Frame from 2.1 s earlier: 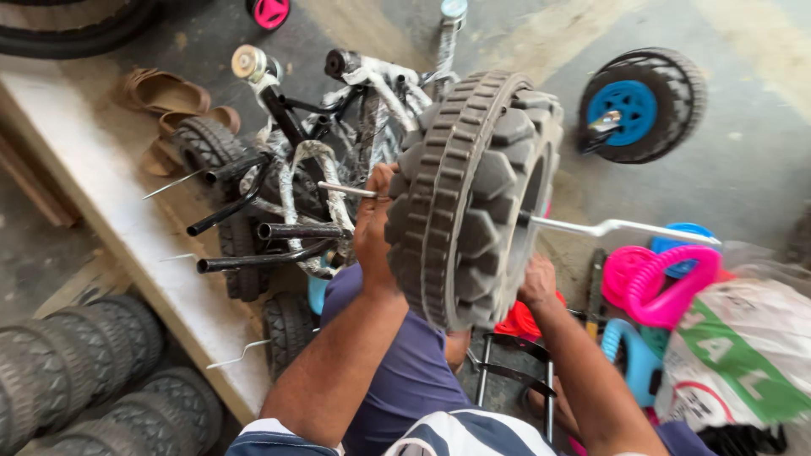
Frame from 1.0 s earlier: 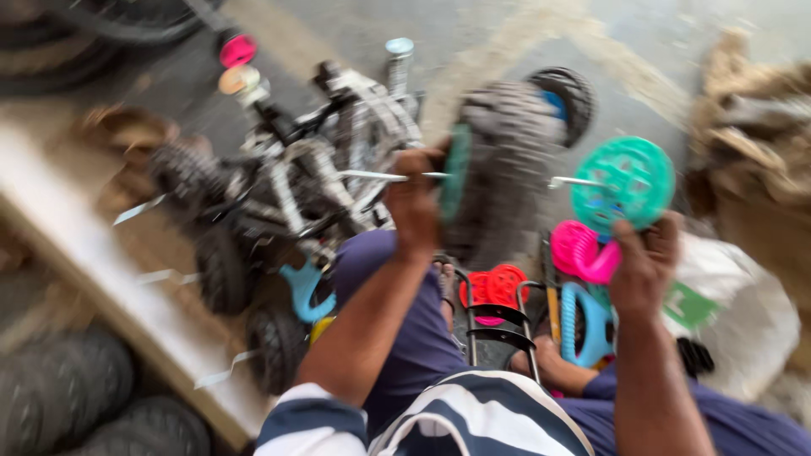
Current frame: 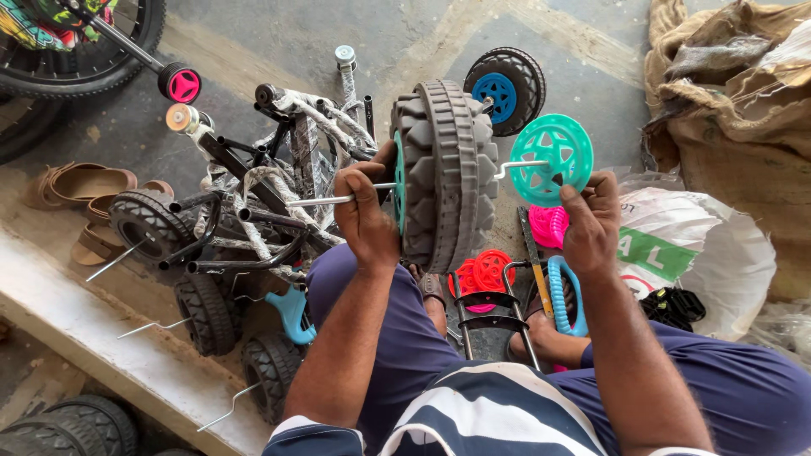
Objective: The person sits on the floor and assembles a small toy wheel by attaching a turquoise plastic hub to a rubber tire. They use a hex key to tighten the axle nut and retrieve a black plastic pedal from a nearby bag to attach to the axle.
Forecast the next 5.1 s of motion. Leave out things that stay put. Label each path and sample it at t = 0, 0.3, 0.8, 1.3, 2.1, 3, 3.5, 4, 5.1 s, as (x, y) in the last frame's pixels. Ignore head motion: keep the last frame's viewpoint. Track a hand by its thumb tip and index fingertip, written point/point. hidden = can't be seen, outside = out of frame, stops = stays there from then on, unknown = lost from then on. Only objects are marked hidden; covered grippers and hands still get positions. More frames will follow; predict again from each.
black toy tire with bent axle: (442, 176) (456, 178) (458, 181) (425, 174) (451, 181) (445, 176) (521, 176) (530, 177) (340, 297)
turquoise plastic hub: (551, 160) (551, 161) (537, 181) (511, 175) (493, 191) (483, 184) hidden hidden (358, 293)
left hand: (352, 174)/(380, 168) (370, 181)/(390, 173) (370, 172)/(391, 170) (357, 161)/(379, 155) (377, 163)/(401, 157) (388, 175)/(404, 156) (460, 185)/(451, 159) (472, 189)/(461, 155) (274, 323)/(259, 306)
right hand: (571, 188)/(576, 184) (559, 197)/(567, 190) (553, 203)/(558, 194) (502, 231)/(508, 211) (489, 211)/(502, 173) (489, 202)/(500, 168) (551, 188)/(527, 164) (556, 197)/(537, 175) (376, 314)/(370, 278)

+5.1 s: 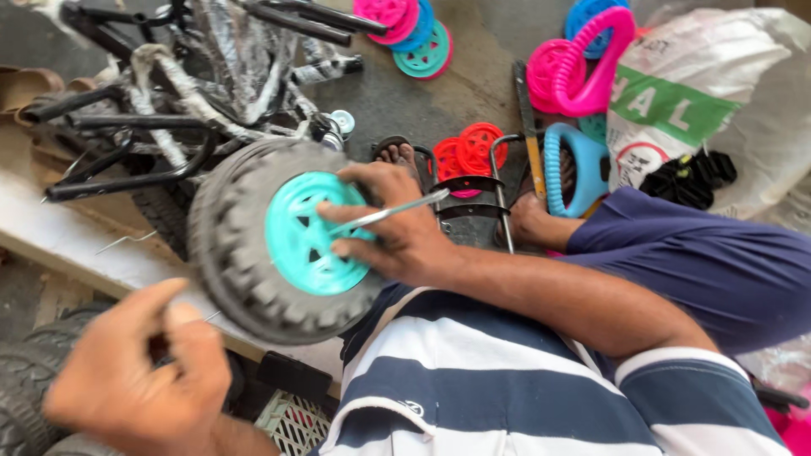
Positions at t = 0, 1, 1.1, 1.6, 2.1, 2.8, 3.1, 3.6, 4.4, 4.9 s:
black toy tire with bent axle: (294, 241) (295, 202) (304, 204) (319, 195) (352, 207) (286, 274) (284, 271) (288, 267) (322, 273) (335, 270)
turquoise plastic hub: (317, 234) (308, 219) (312, 221) (334, 215) (375, 223) (328, 271) (325, 274) (334, 275) (350, 276) (370, 272)
small brass-colored metal bracket: hidden hidden hidden hidden outside (504, 174) (486, 212) (462, 225) hidden hidden
left hand: (192, 291)/(171, 273) (306, 234)/(304, 161) (295, 229)/(300, 168) (294, 203)/(313, 177) (385, 229)/(381, 160) (386, 268)/(374, 176) (384, 256)/(368, 174) (382, 231)/(376, 174) (372, 239)/(320, 157) (385, 230)/(343, 158)

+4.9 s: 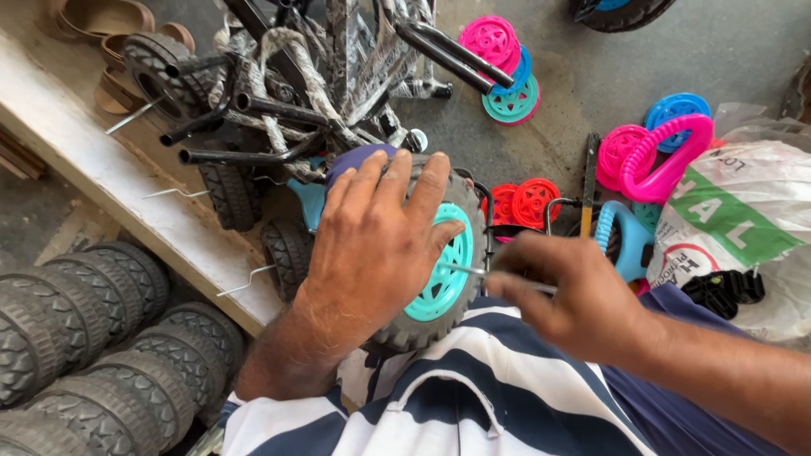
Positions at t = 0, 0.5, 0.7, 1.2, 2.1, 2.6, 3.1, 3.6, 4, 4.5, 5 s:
black toy tire with bent axle: (405, 253) (402, 251) (403, 255) (415, 266) (423, 268) (417, 262) (414, 268) (415, 267) (417, 261) (403, 280) (394, 285)
turquoise plastic hub: (438, 262) (434, 258) (431, 259) (453, 285) (452, 272) (449, 269) (455, 283) (458, 288) (450, 274) (442, 333) (431, 335)
small brass-colored metal bracket: hidden hidden (570, 303) (572, 308) (576, 317) (571, 309) (565, 314) (558, 312) (561, 299) (543, 307) (544, 306)
left hand: (459, 225)/(440, 151) (456, 209)/(439, 144) (447, 205)/(428, 140) (471, 234)/(458, 169) (470, 230)/(460, 156) (470, 227)/(460, 160) (464, 217)/(462, 158) (465, 214)/(466, 159) (465, 220)/(459, 158) (483, 233)/(471, 167) (467, 230)/(464, 164)
right hand: (493, 293)/(501, 277) (496, 302)/(494, 234) (613, 245)/(509, 216) (491, 328)/(507, 306) (517, 325)/(501, 273) (509, 325)/(504, 271) (493, 320)/(495, 272) (489, 313)/(493, 269) (507, 310)/(508, 271) (555, 326)/(551, 289) (545, 320)/(543, 289)

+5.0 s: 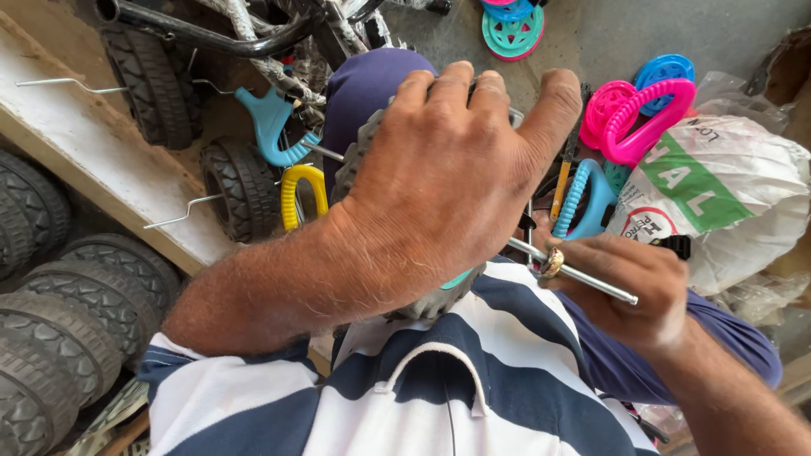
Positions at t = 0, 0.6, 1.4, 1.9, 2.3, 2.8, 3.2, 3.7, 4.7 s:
black toy tire with bent axle: (418, 213) (416, 208) (418, 212) (423, 208) (423, 199) (415, 212) (443, 241) (455, 213) (442, 202)
turquoise plastic hub: (456, 277) (451, 272) (452, 277) (458, 270) (457, 268) (457, 266) (475, 244) (464, 226) (446, 218)
small brass-colored metal bracket: (551, 263) (526, 269) (528, 278) (533, 272) (565, 231) (557, 232) (535, 239) (513, 244) (475, 251)
left hand: (521, 159)/(554, 65) (510, 160)/(547, 83) (532, 173)/(559, 85) (533, 155)/(564, 74) (541, 157)/(563, 74) (523, 150)/(538, 81) (518, 176)/(535, 100) (500, 160)/(521, 81) (475, 147)/(517, 69)
right hand: (548, 277)/(556, 245) (517, 265)/(522, 242) (547, 288)/(515, 253) (517, 295)/(596, 273) (555, 245)/(555, 222) (531, 262)/(515, 238) (516, 270)/(507, 238) (490, 265)/(507, 247) (493, 251)/(480, 248)

